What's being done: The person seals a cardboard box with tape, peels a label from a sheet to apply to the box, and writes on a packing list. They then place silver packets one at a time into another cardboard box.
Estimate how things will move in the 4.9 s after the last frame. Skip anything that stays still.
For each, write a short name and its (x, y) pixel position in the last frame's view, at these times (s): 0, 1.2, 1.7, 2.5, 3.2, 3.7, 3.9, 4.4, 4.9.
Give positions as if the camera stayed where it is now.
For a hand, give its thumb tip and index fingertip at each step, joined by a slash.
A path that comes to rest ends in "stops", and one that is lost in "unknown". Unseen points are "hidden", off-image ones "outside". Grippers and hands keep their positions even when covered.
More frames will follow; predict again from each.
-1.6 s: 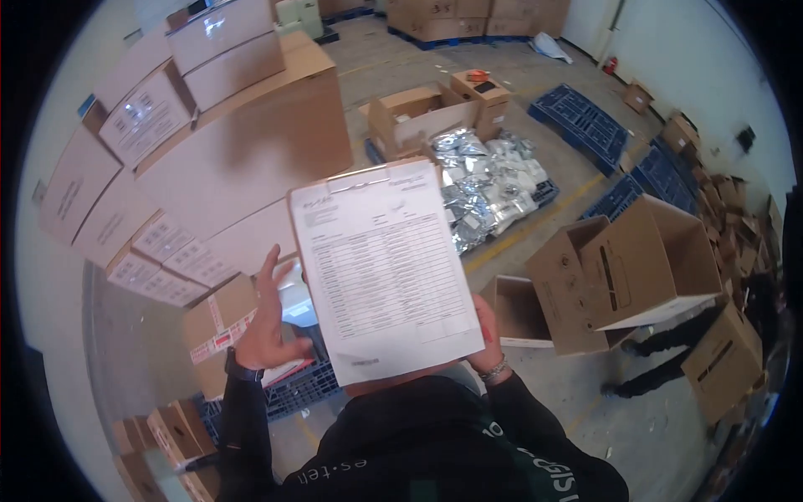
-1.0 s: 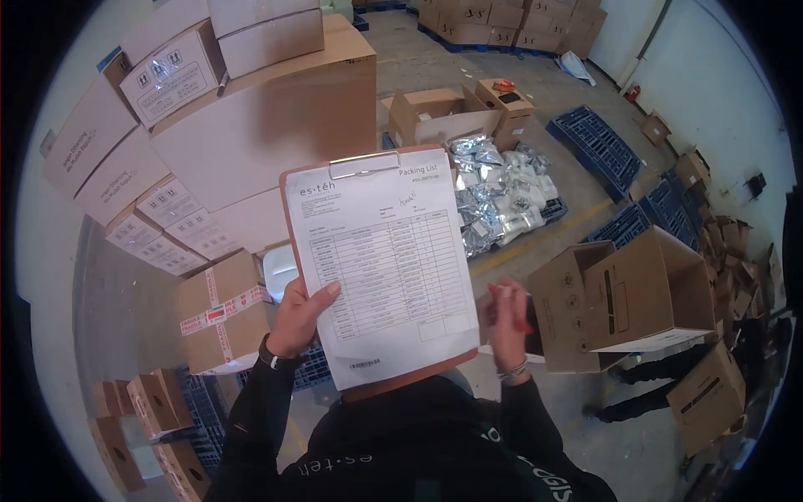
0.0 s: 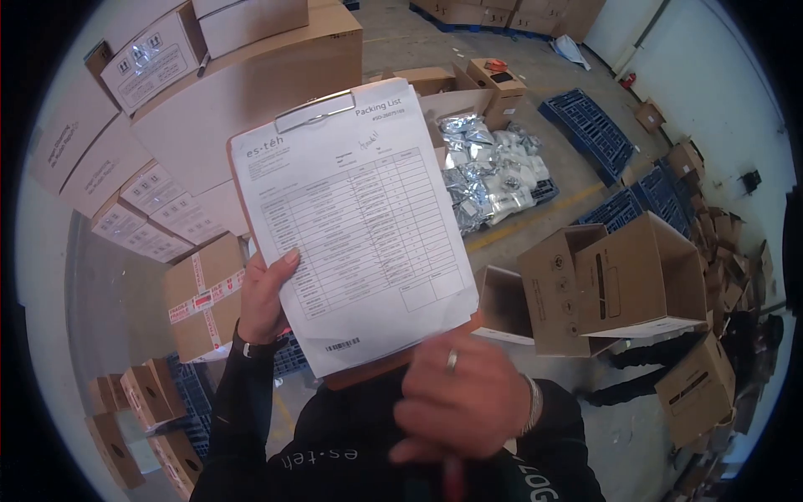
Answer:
clipboard with packing list: (355, 232) (346, 252) (335, 247) (377, 270) (371, 261) stops
red pen: (453, 477) (501, 322) (535, 306) (501, 330) (370, 281) (374, 274) stops
large open cardboard box: (641, 276) (641, 276) (641, 276) (641, 276) (641, 276) (641, 276) (651, 275) (656, 292) (658, 289)
left hand: (293, 257)/(306, 233) (282, 287)/(292, 258) (269, 277)/(275, 251) (352, 273)/(356, 267) (321, 287)/(311, 274) (295, 248)/(285, 236) (345, 206)/(336, 190) (446, 231)/(440, 217) (484, 232)/(484, 222)
right hand: (392, 444)/(419, 409) (443, 283)/(459, 298) (514, 257)/(503, 280) (473, 300)/(478, 305) (387, 282)/(388, 279) (594, 260)/(616, 249) (652, 264)/(675, 251) (658, 338)/(664, 332) (671, 334)/(677, 332)

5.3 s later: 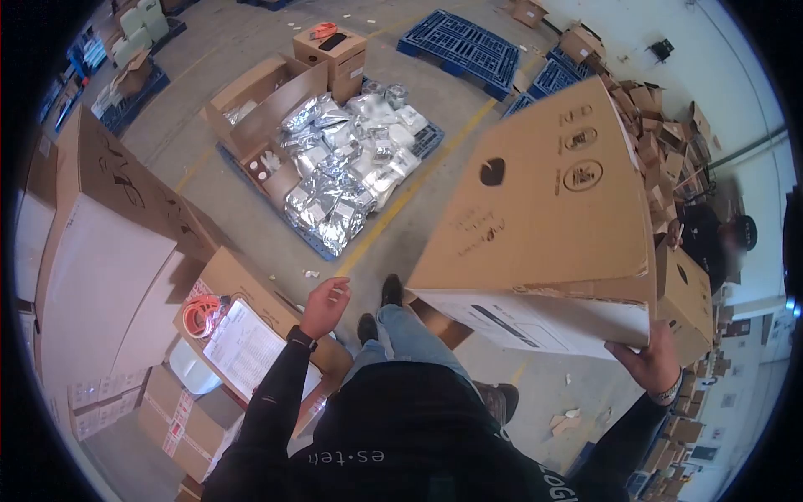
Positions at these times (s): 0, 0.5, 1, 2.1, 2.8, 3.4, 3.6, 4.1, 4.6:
large open cardboard box: (546, 226) (426, 183) (441, 191) (405, 221) stops
silver foil packet: hidden (339, 230) (339, 230) (344, 216) (399, 226) (377, 228) (383, 206) stops
silver foil packet: hidden hidden hidden (318, 215) (318, 215) (319, 210) (334, 217) (409, 231) (382, 241)
left hand: (348, 294)/(347, 281) (314, 308)/(311, 296) (300, 324)/(295, 315) (346, 231)/(328, 224) (380, 232)/(374, 223) (323, 221)/(318, 200) (341, 215)/(328, 205) (394, 218)/(378, 203) (364, 189)/(343, 194)
right hand: (610, 347)/(615, 324) (471, 216)/(473, 204) (417, 230)/(417, 224) (359, 215)/(364, 223) (400, 223)/(401, 228) (378, 239)/(387, 229) (380, 215)/(391, 215) (404, 223)/(418, 228) (381, 235)/(396, 240)

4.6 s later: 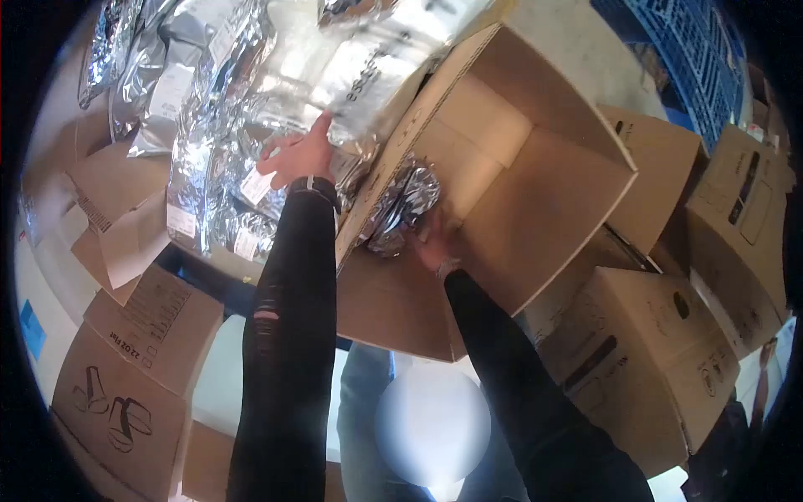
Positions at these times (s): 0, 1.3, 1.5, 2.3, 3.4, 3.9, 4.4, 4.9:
silver foil packet: (314, 148) (437, 222) stops
silver foil packet: (266, 191) (296, 198) (299, 199) (246, 210) (435, 111) stops
silver foil packet: (232, 56) (232, 56) (232, 56) (232, 56) (234, 56) (225, 55) (521, 186) (481, 150)
left hand: (324, 120)/(270, 160) (291, 204)/(308, 162) (294, 206)/(307, 165) (303, 282)/(223, 213) (237, 82)/(189, 53) (247, 94)/(203, 51) (415, 266)/(348, 149) (206, 220)/(166, 199)
right hand: (402, 227)/(441, 206) (421, 218)/(451, 214) (452, 225)/(487, 204) (423, 280)/(447, 217) (446, 149)/(474, 128) (360, 270)/(375, 223) (500, 229)/(560, 227) (456, 163)/(513, 167)

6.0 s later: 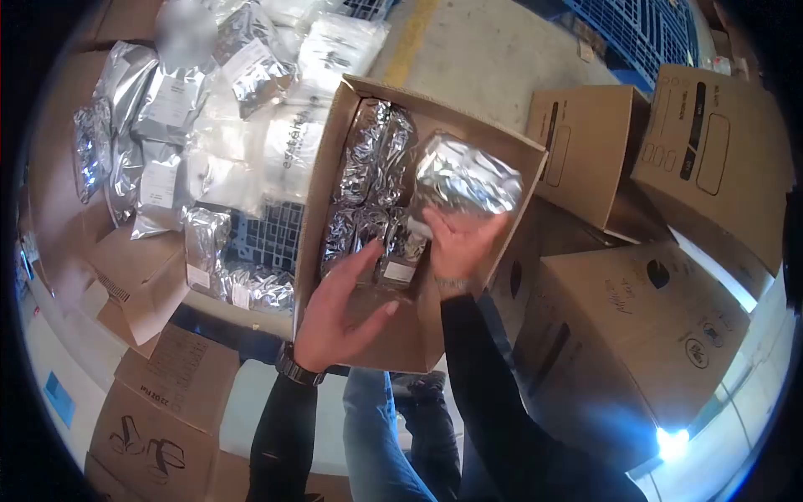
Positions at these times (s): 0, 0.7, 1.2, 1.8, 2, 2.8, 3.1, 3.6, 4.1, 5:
silver foil packet: (464, 182) (430, 162) (432, 168) (432, 168) (432, 168) (432, 168) (432, 168) hidden hidden hidden
silver foil packet: (261, 290) (261, 290) (251, 293) (232, 357) (369, 284) (407, 256) (399, 260) stops
silver foil packet: (206, 251) (206, 251) (206, 251) (206, 251) (206, 251) (210, 241) (203, 263) (417, 230) (444, 166) (444, 174)
silver foil packet: (255, 63) (255, 63) (255, 63) (255, 63) (255, 63) (255, 63) (255, 63) (255, 63) (255, 63) (215, 187)
left hand: (389, 305)/(373, 244) (443, 399)/(444, 358) (252, 274)/(235, 303) (282, 391)/(198, 362) (333, 385)/(281, 328) (228, 258)/(188, 250) (228, 276)/(193, 275) (318, 271)/(341, 241) (256, 177)/(241, 164) (220, 246)/(194, 226)
right hand: (428, 206)/(487, 189) (400, 194)/(425, 171) (392, 240)/(407, 211) (267, 414)/(276, 336) (337, 328)/(397, 278) (394, 284)/(421, 242) (361, 282)/(388, 243) (391, 244)/(454, 205) (406, 193)/(452, 162) (394, 257)/(414, 219)

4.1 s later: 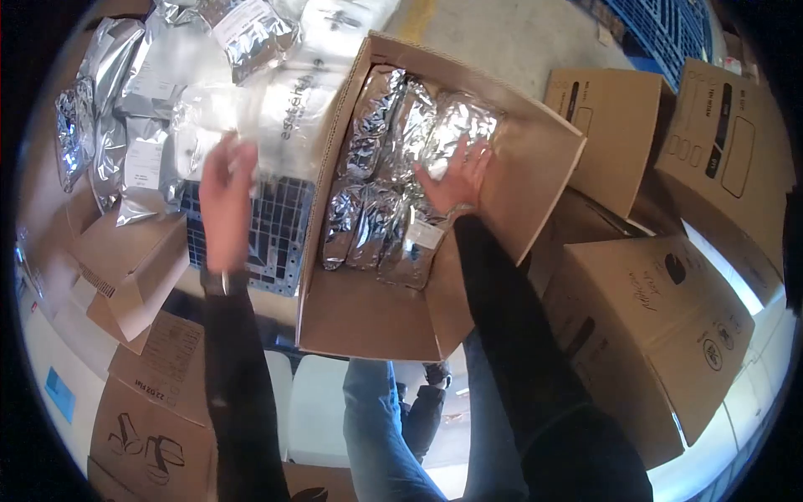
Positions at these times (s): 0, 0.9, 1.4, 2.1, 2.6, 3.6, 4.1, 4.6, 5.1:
silver foil packet: (252, 34) (200, 161) (427, 292) (452, 275) (419, 301) (352, 246) (375, 260) (363, 236) (345, 233)
silver foil packet: (74, 132) (74, 132) (74, 132) (74, 132) (74, 132) (74, 132) (74, 132) (80, 120) (182, 271)
left hand: (250, 149)/(233, 135) (206, 235)/(176, 210) (412, 390)/(386, 348) (391, 424)/(361, 401) (391, 421)/(373, 408) (384, 418)/(368, 407) (87, 231)/(66, 233) (94, 148)/(68, 154) (190, 364)/(162, 301)
right hand: (418, 169)/(468, 137) (412, 242)/(434, 198) (428, 313)/(458, 255) (452, 292)/(490, 253) (418, 309)/(464, 268) (338, 229)/(379, 196) (336, 223)/(361, 203) (345, 220)/(369, 196) (327, 235)/(375, 188)

